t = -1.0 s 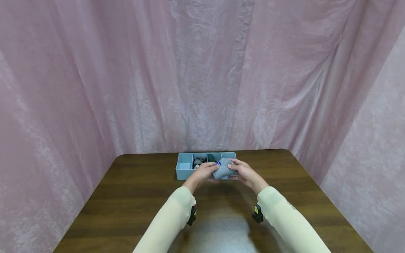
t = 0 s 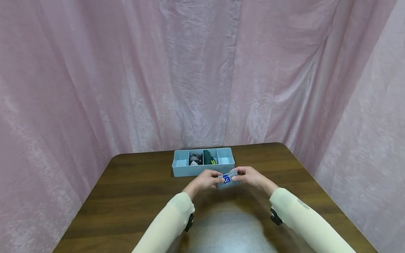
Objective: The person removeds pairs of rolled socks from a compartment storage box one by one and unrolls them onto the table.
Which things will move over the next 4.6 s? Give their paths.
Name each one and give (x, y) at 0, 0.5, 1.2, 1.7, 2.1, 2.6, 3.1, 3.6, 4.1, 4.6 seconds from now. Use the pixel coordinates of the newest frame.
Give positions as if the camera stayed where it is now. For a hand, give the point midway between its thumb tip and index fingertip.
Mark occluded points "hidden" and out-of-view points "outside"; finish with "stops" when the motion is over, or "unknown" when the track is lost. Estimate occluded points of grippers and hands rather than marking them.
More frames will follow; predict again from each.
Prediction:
gray sock with blue logo: (228, 180) (233, 192) (238, 205) (239, 212) (239, 211) (237, 208) stops
left hand: (223, 178) (228, 191) (233, 205) (232, 205) (227, 200) (228, 207) (228, 211) stops
right hand: (229, 175) (234, 190) (240, 204) (240, 202) (238, 199) (238, 195) (238, 192) (237, 198) (237, 192) (238, 190)

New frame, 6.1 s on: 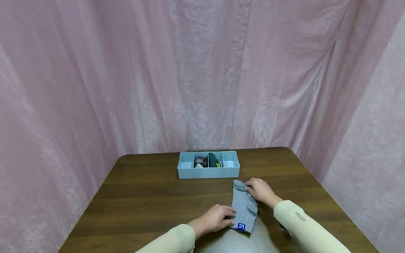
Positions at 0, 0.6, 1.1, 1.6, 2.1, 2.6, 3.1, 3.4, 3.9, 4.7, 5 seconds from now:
gray sock with blue logo: (244, 207) (245, 206) (244, 205) (244, 205) (240, 205) (237, 206) (235, 206) (234, 204) (233, 200) stops
left hand: (233, 219) (233, 220) (233, 221) (238, 221) (228, 217) (228, 218) (220, 213) (215, 207) (210, 198) (216, 191) (221, 198)
right hand: (242, 186) (244, 182) (245, 179) (241, 186) (244, 185) (240, 189) (247, 193) (250, 195) (254, 200) (249, 195) (247, 204)

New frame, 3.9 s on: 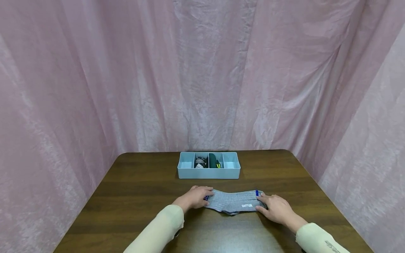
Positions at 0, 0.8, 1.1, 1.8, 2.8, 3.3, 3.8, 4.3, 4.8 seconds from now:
gray sock with blue logo: (233, 202) (234, 202) (232, 201) (231, 202) (234, 205) (235, 207) (237, 207) stops
left hand: (210, 199) (215, 192) (221, 199) (220, 197) (226, 203) (228, 202) (228, 200) (215, 199) (219, 201)
right hand: (254, 202) (249, 197) (246, 206) (246, 214) (240, 218) (237, 224) (240, 212) (243, 198) (242, 201)

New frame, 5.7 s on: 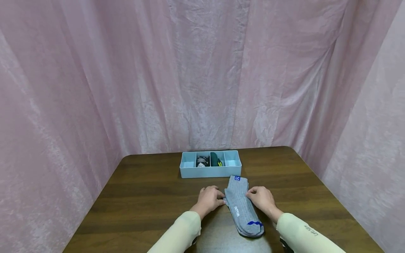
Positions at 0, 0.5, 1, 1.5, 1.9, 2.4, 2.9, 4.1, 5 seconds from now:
gray sock with blue logo: (241, 206) (243, 206) (249, 206) (256, 205) (265, 207) (264, 207) (265, 207) (266, 207) (263, 208)
gray sock with blue logo: (227, 202) (229, 203) (234, 207) (238, 207) (241, 208) stops
left hand: (223, 199) (225, 198) (225, 199) (225, 199) (225, 199) (225, 198) (226, 199) (241, 212) (235, 196)
right hand: (245, 194) (247, 196) (254, 196) (262, 196) (270, 198) (256, 201) (257, 203) (255, 206) (249, 188)

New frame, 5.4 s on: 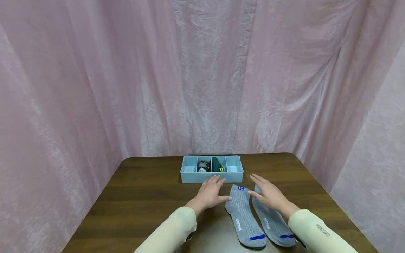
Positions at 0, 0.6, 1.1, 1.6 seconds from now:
left hand: (226, 188) (199, 167) (186, 163) (186, 164)
right hand: (248, 184) (237, 168) (226, 160) (218, 160)

